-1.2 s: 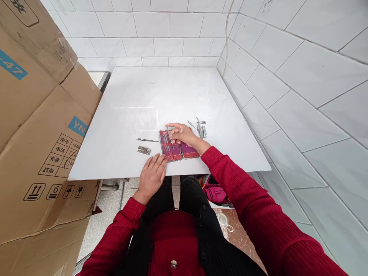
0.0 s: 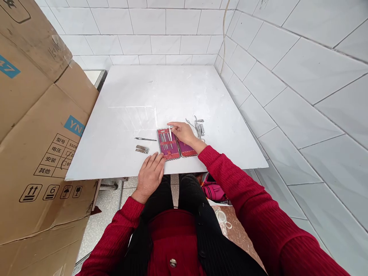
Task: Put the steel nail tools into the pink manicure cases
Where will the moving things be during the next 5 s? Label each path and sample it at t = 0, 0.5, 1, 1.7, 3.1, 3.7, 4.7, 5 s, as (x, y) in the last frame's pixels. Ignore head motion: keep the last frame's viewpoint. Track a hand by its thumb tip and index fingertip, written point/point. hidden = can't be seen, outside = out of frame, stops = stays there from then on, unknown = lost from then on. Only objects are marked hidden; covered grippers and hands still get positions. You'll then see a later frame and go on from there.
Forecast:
slim steel manicure tool: (170, 134) (172, 139) (172, 141) hidden (172, 142) (172, 142) hidden hidden
flat steel nail file: (146, 139) (146, 139) (146, 139) (144, 141) (171, 130) (172, 132) (175, 139) (176, 140)
right hand: (173, 129)/(166, 125) (175, 132)/(167, 131) (175, 133)/(168, 130) (151, 139)/(148, 141) (173, 133)/(167, 118) (175, 124)/(168, 121) (176, 130)/(169, 130) (176, 132)/(169, 132)

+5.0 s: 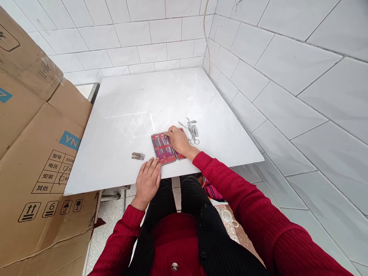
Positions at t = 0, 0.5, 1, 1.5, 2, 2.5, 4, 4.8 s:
steel nail clipper: (137, 158) (137, 158) (137, 158) (137, 160) (140, 159) (145, 156) (164, 162) (164, 163)
left hand: (158, 172)/(163, 162) (158, 172)/(164, 162) (158, 173)/(163, 163) (159, 174)/(161, 171) (159, 174)/(161, 172) (159, 174)/(162, 165) stops
right hand: (170, 136)/(164, 137) (171, 136)/(164, 135) (171, 136)/(165, 136) (137, 160)/(141, 162) (141, 161)/(142, 160) (149, 157)/(147, 154) (166, 163)/(164, 164) (142, 152)/(144, 152)

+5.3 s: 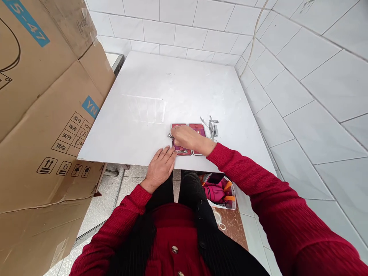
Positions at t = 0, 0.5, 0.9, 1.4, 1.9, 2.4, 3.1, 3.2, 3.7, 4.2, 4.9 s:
steel nail clipper: (171, 136) (185, 143) (184, 144) (182, 147) stops
left hand: (172, 161)/(178, 153) (172, 161)/(178, 152) (172, 161)/(178, 152) (172, 161)/(177, 152) (171, 161)/(179, 151) (175, 158)/(178, 148) (179, 155)/(181, 144) (179, 155)/(181, 144) (180, 154)/(181, 146) (181, 153)/(181, 143) (179, 119)/(179, 122)
right hand: (177, 139)/(175, 137) (190, 147)/(189, 148) (190, 148)/(189, 148) (188, 147)/(189, 149) (183, 148)/(184, 150) (181, 148)/(177, 147) (186, 148)/(181, 143) (187, 149)/(184, 144) (187, 151)/(183, 146) (188, 150)/(185, 143) (218, 125)/(214, 129)

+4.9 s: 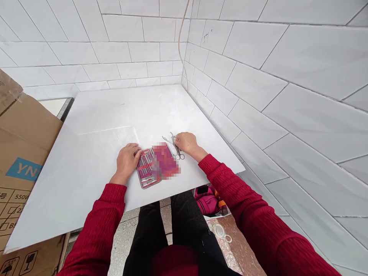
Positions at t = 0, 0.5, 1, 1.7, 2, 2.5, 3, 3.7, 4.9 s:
flat steel cuticle tool: hidden (176, 139) (175, 142) (170, 145) (170, 145) (170, 145) (171, 144) (170, 150) (169, 153)
right hand: (180, 142)/(178, 146) (177, 144)/(177, 144) (174, 139)/(176, 140) (164, 141)/(166, 143) (164, 142)/(169, 147) (165, 139)/(167, 143) (167, 142)/(169, 138) (166, 141)/(170, 143) (163, 145)/(167, 147)

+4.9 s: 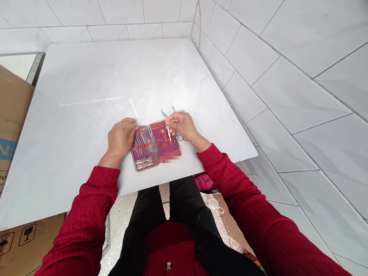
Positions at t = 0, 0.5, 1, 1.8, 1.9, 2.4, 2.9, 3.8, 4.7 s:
flat steel cuticle tool: (168, 133) (168, 134) (170, 137) hidden hidden hidden hidden hidden (173, 139)
thin steel pick: hidden hidden hidden hidden hidden hidden hidden (183, 121) (170, 127)
right hand: (162, 123)/(166, 124) (163, 124)/(164, 126) (169, 129)/(168, 132) (178, 120)/(180, 124) (176, 119)/(180, 124) (189, 121)/(186, 122) (184, 122)/(184, 126) (187, 120)/(186, 125) (168, 127)/(164, 119)

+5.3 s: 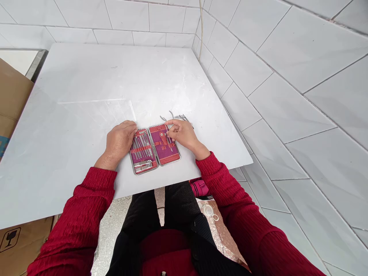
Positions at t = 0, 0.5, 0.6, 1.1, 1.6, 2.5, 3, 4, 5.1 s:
thin steel pick: (168, 136) (169, 139) (169, 140) (168, 142) (169, 144) hidden hidden hidden hidden
steel tweezers: (181, 117) (181, 117) (181, 117) (181, 117) (181, 117) (180, 117) (171, 131) (168, 134) (170, 135)
right hand: (169, 134)/(163, 126) (168, 133)/(164, 130) (167, 133)/(164, 132) (169, 132)/(165, 132) (168, 136)/(166, 138) (188, 122)/(186, 123) (168, 127)/(173, 131) (166, 134)/(169, 138) (168, 126)/(165, 131)

